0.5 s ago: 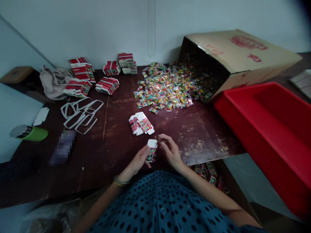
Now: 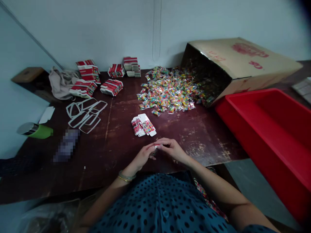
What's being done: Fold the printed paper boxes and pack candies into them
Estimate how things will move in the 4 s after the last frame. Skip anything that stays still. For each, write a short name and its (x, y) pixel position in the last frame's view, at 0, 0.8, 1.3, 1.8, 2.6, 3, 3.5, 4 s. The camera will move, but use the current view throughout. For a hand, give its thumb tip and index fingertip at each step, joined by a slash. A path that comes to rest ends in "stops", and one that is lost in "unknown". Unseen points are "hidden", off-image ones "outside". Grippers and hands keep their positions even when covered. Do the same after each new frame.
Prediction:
small colorful printed paper box: hidden hidden hidden (205, 173) (167, 169) (164, 168) (165, 167) (181, 170)
left hand: (156, 148)/(160, 145) (149, 138)/(150, 134) (156, 147)/(155, 144) (178, 165)/(178, 160) (166, 160)/(172, 165) (166, 160)/(171, 164) (167, 166)/(171, 162) (170, 164)/(174, 158)
right hand: (159, 146)/(154, 145) (170, 148)/(167, 148) (219, 150)/(214, 150) (204, 180)/(205, 169) (172, 160)/(167, 159) (170, 162)/(163, 160) (170, 160)/(164, 156) (185, 168)/(179, 165)

